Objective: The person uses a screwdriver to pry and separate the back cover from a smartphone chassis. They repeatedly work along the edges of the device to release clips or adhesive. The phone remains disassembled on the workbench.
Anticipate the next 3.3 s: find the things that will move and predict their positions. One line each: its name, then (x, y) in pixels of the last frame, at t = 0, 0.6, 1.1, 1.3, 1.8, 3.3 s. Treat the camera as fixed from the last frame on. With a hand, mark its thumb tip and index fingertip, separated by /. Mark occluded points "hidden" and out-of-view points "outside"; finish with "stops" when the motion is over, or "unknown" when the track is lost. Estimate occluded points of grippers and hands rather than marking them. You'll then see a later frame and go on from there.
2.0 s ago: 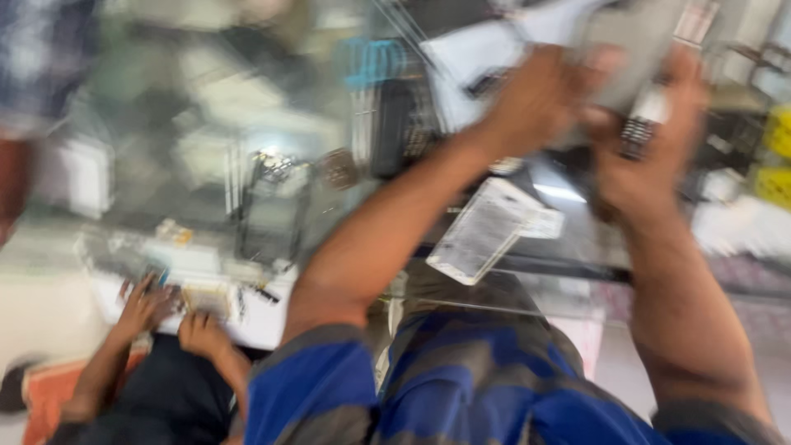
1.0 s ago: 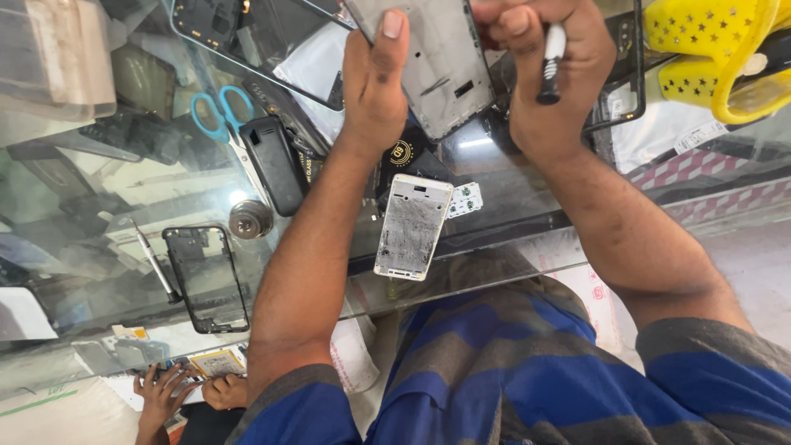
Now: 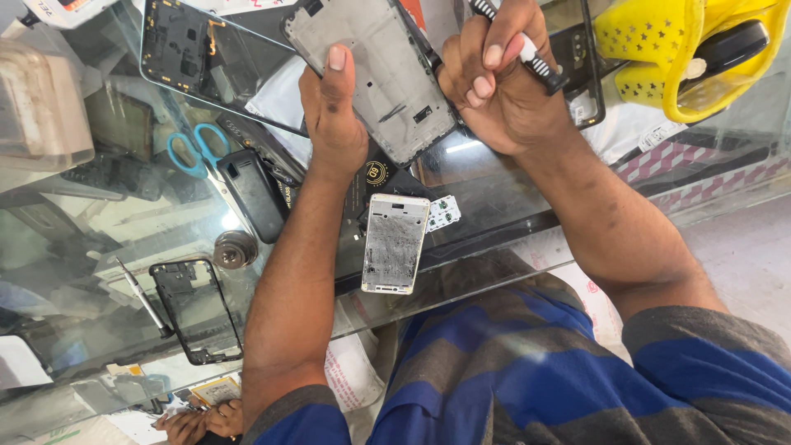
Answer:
gray metal phone chassis: (368, 64) (348, 73) (342, 60) (345, 42) (332, 29) (313, 65)
black and white screwdriver: (524, 47) (509, 44) (585, 98) (622, 129) (748, 256) (608, 238)
left hand: (329, 58)/(352, 89) (294, 49)/(341, 28) (288, 26)/outside (297, 6)/outside outside (290, 68)/(274, 9)
right hand: (521, 50)/(499, 67) (499, 50)/(474, 44) (587, 46)/(482, 62) (612, 111)/(545, 117) (752, 231)/(724, 226) (605, 224)/(584, 224)

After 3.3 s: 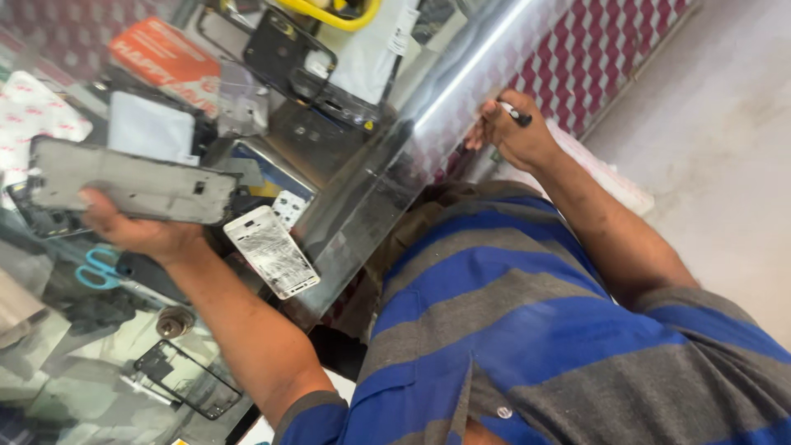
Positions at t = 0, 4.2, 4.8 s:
gray metal phone chassis: (134, 183) (198, 149) (137, 164)
black and white screwdriver: (509, 110) hidden (178, 130)
left hand: (107, 201)/(82, 172) (158, 158)/(177, 173) (104, 178)/(123, 139)

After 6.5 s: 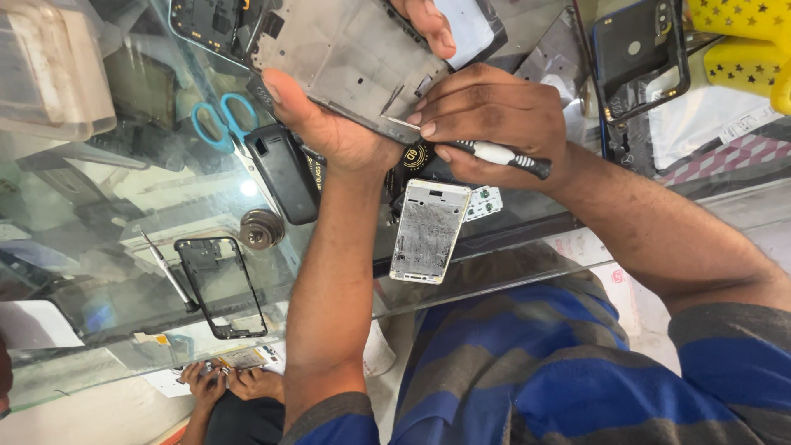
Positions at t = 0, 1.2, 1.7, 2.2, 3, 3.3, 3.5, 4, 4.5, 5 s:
gray metal phone chassis: (346, 52) (347, 57) (352, 47) (357, 48) (365, 63) (369, 75) (368, 79) (374, 68) (388, 64) (397, 79)
black and white screwdriver: (488, 151) (488, 151) (492, 146) (493, 145) (503, 158) (500, 162) (502, 161) (519, 151) (531, 153) (518, 167)
left hand: (250, 96)/(404, 28) (257, 104)/(399, 27) (260, 94)/(382, 11) (265, 95)/(387, 7) (280, 81)/(424, 44) (281, 88)/(428, 42) (280, 90)/(433, 49) (273, 67)/(421, 36) (270, 53)/(430, 28) (293, 77)/(460, 45)
right hand: (437, 150)/(431, 131) (438, 150)/(431, 132) (440, 142)/(434, 125) (441, 143)/(437, 126) (437, 150)/(444, 130) (436, 149)/(446, 132) (438, 148)/(448, 130) (458, 130)/(476, 101) (468, 129)/(484, 98) (472, 148)/(473, 111)

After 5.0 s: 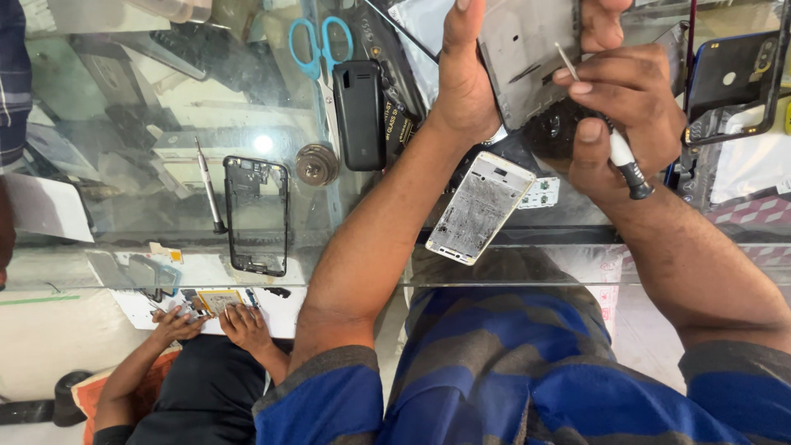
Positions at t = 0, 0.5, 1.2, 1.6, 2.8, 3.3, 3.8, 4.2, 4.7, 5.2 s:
gray metal phone chassis: (529, 40) (527, 50) (518, 55) (506, 53) hidden hidden (562, 81) (475, 53) (485, 45) (479, 47)
black and white screwdriver: (617, 145) (615, 149) (598, 143) (592, 145) hidden hidden hidden (581, 133) (570, 145) (564, 146)
left hand: (442, 7)/(590, 28) (452, 9)/(574, 39) (456, 9)/(562, 16) (454, 21)/(553, 37) unknown
right hand: (583, 117)/(584, 88) (575, 123)/(574, 97) (559, 124)/(566, 98) (554, 129)/(563, 96) unknown

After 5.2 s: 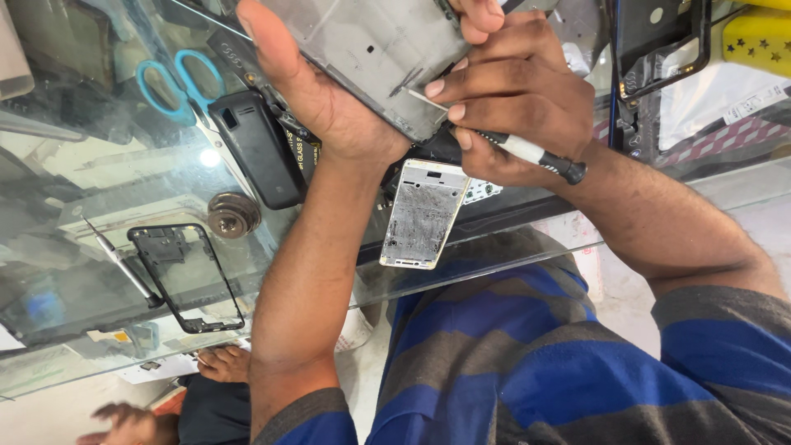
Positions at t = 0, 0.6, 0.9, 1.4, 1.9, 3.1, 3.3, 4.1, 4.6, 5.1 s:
gray metal phone chassis: (377, 47) (369, 51) (374, 53) (376, 53) (383, 48) (379, 24) (377, 21) (378, 32) (371, 29) (365, 21)
black and white screwdriver: (519, 147) (526, 138) (528, 138) (543, 143) (537, 134) (543, 135) (532, 138) (546, 141) (540, 142) (533, 141)
left hand: (224, 30)/(440, 27) (218, 36)/(429, 24) (227, 39)/(426, 22) (223, 37)/(438, 23) (241, 30)/(440, 20) (247, 30)/(464, 12) (243, 34)/(464, 8) (250, 41)/(466, 8) (247, 45)/(459, 15) (248, 40)/outside
right hand: (448, 120)/(463, 115) (465, 103)/(474, 100) (461, 103)/(471, 99) (476, 112)/(485, 104) (467, 99)/(480, 95) (470, 96)/(481, 96) (468, 109)/(478, 101) (476, 106)/(489, 101) (472, 107)/(482, 103) (467, 107)/(474, 103)

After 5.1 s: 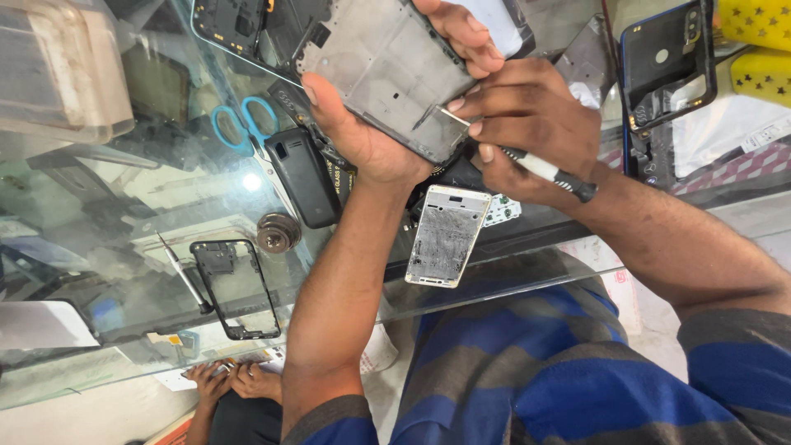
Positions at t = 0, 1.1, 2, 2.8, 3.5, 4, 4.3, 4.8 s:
gray metal phone chassis: (383, 72) (395, 65) (399, 63) (396, 66) (400, 64) (395, 64) stops
left hand: (291, 92)/(434, 25) (296, 95)/(434, 24) (301, 95)/(439, 22) (299, 96)/(432, 24) (299, 93)/(432, 21) (296, 91)/(426, 20) (296, 93)/(417, 18) (292, 94)/(410, 13)

